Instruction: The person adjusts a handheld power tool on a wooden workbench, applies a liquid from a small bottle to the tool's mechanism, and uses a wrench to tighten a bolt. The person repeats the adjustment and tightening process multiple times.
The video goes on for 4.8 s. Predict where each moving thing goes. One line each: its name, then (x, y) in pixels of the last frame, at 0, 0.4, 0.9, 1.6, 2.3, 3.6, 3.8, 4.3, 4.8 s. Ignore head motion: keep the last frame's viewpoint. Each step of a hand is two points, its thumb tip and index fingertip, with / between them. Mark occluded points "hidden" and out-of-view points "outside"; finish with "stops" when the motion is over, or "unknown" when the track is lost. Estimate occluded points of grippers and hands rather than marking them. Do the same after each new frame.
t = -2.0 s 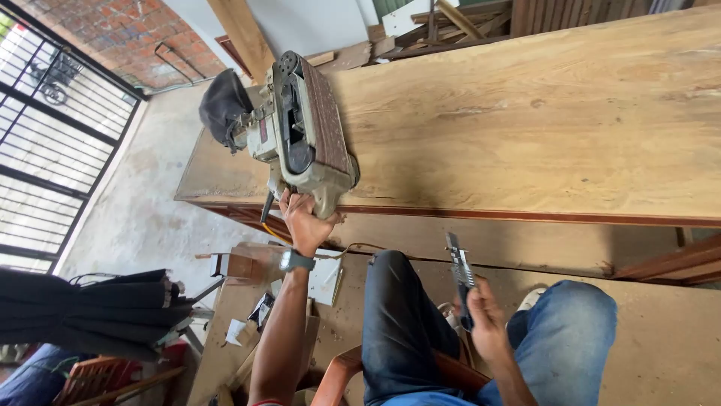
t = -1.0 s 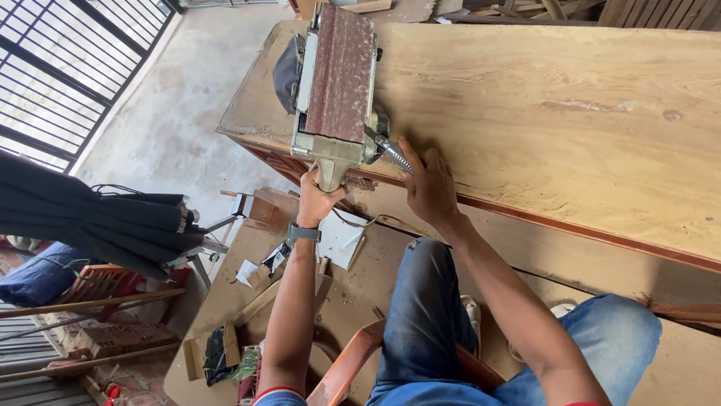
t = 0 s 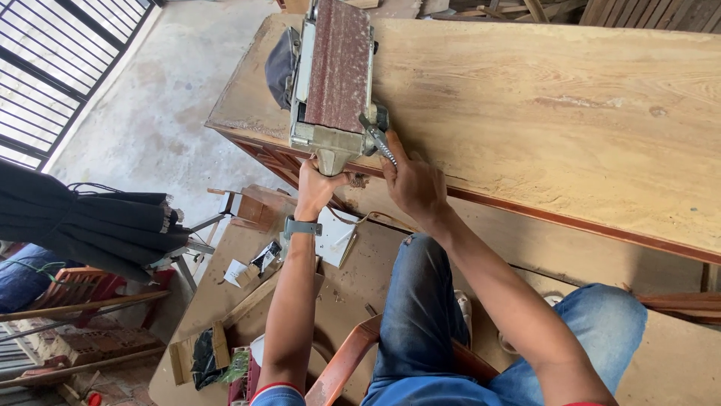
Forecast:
belt sander: (333, 88) (333, 88) (343, 96) (341, 93) (333, 98) (379, 90) (383, 84) (384, 74) (385, 78)
reddish sanding belt: (340, 64) (339, 65) (346, 65) (366, 70) (348, 33) hidden hidden hidden (443, 52)
utility knife: (380, 141) (380, 140) (394, 136) (472, 122) hidden hidden (476, 130) stops
left hand: (350, 177)/(336, 180) (361, 175)/(345, 177) (350, 93)/(307, 41) (386, 179)/(364, 174) (374, 191)/(365, 187) (394, 168)/(395, 162) (399, 165)/(395, 154) (380, 162)/(386, 164) (386, 184)/(381, 172)
right hand: (387, 161)/(390, 132) (389, 159)/(389, 130) (395, 154)/(395, 136) (469, 139)/(469, 110) (335, 132)/(326, 115) outside/(392, 2) outside outside (438, 74)/(453, 55)

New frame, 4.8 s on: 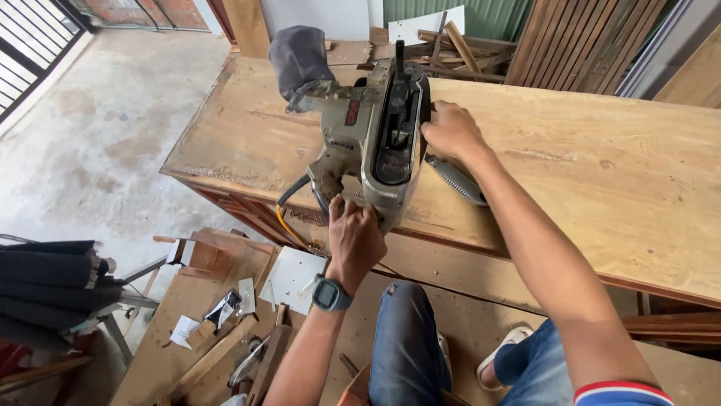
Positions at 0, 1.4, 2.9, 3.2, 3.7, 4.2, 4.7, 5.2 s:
belt sander: (372, 130) (361, 139) (325, 133) (328, 135) (328, 134) (328, 134) (327, 133) (334, 131)
reddish sanding belt: (427, 107) (629, 160) (630, 173) stops
utility knife: (456, 180) (456, 180) (393, 182) (392, 180) (387, 172) (406, 171) (393, 171) (398, 165)
left hand: (375, 233)/(370, 222) (330, 223)/(329, 213) (351, 220)/(341, 213) (350, 220)/(340, 213) (349, 221)/(341, 216) (343, 219)/(336, 200) (348, 223)/(344, 222) (363, 217)/(353, 214)
right hand: (423, 127)/(433, 109) (687, 184)/(668, 191) (396, 193)/(402, 176) (393, 191)/(401, 175) (385, 186)/(395, 176) (419, 185)/(423, 190) (399, 183)/(404, 176) (399, 179)/(403, 177)

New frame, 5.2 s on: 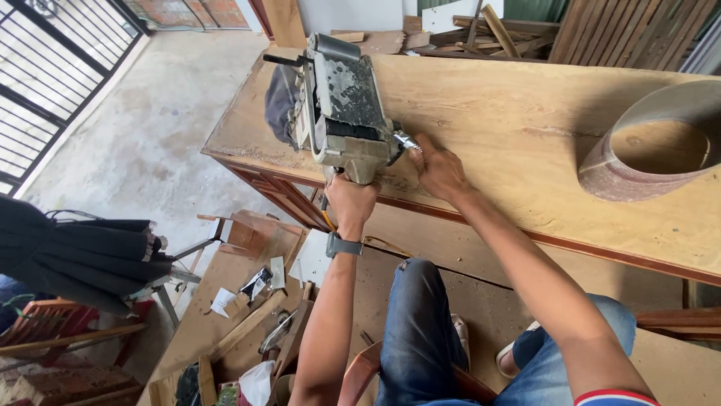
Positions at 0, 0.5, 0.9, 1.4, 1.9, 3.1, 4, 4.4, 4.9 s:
utility knife: (407, 140) (406, 142) (403, 139) (419, 132) (409, 143) (407, 140) (406, 127) (411, 124) (403, 138)
right hand: (407, 154)/(413, 152) (409, 154)/(415, 150) (404, 148)/(413, 145) (421, 140)/(421, 134) (410, 154)/(419, 152) (405, 144)/(411, 139) (407, 138)/(410, 129) (417, 130)/(418, 130) (403, 146)/(416, 143)

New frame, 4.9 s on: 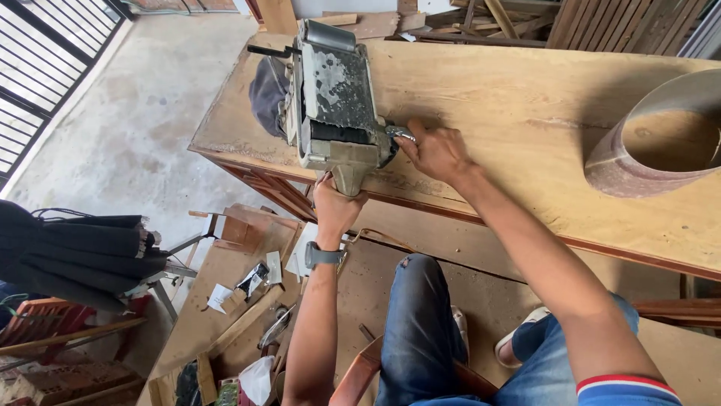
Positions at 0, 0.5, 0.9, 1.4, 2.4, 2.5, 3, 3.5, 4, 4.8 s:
utility knife: (401, 133) (396, 125) (396, 126) (399, 112) (379, 68) (379, 69) (378, 69) (379, 66) (381, 73) (381, 81)
left hand: (364, 195)/(355, 184) (360, 195)/(355, 185) (362, 196)/(354, 190) (357, 194)/(352, 181) (358, 203)/(346, 203) (358, 203)/(346, 204) (354, 205)/(341, 205) (356, 205)/(342, 204) (352, 206)/(338, 205) (350, 200)/(333, 202)
right hand: (401, 142)/(415, 139) (395, 137)/(406, 127) (395, 136)/(406, 125) (403, 117)/(414, 116) (381, 54)/(385, 81) (381, 55)/(385, 80) (381, 53)/(387, 85) (382, 52)/(393, 81) (381, 58)/(393, 88) (382, 70)/(386, 101)

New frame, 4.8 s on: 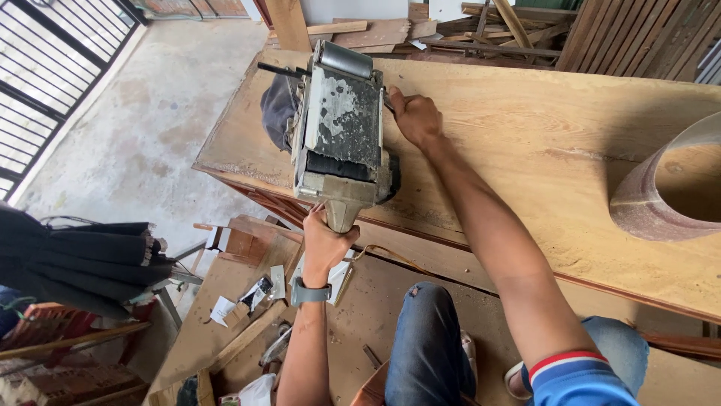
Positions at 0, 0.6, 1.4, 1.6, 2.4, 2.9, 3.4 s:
belt sander: (339, 130) (340, 133) (340, 134) (341, 133) (344, 133) (374, 144) (107, 372)
utility knife: (390, 104) (393, 100) (402, 122) (405, 124) (486, 162) hidden hidden
left hand: (355, 232)/(337, 234) (354, 232)/(342, 234) (354, 233)/(339, 235) (360, 231)/(347, 232) (391, 213)/(368, 203) (396, 195)/(394, 194) (383, 245)/(365, 221)
right hand: (391, 94)/(394, 123) (396, 82)/(402, 113) (371, 92)/(380, 103) (380, 94)/(384, 103) (481, 164)/(499, 160) unknown

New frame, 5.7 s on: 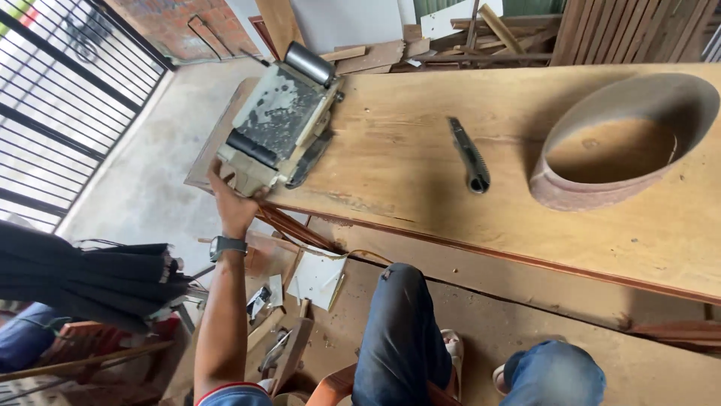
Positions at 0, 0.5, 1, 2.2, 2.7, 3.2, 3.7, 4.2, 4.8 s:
small white squeeze bottle: hidden (427, 145) (371, 98) (359, 48) (321, 43) (319, 43) (312, 44) (310, 40) (307, 40)
left hand: (269, 185)/(214, 155) (258, 197)/(205, 137) (257, 194)/(214, 147) stops

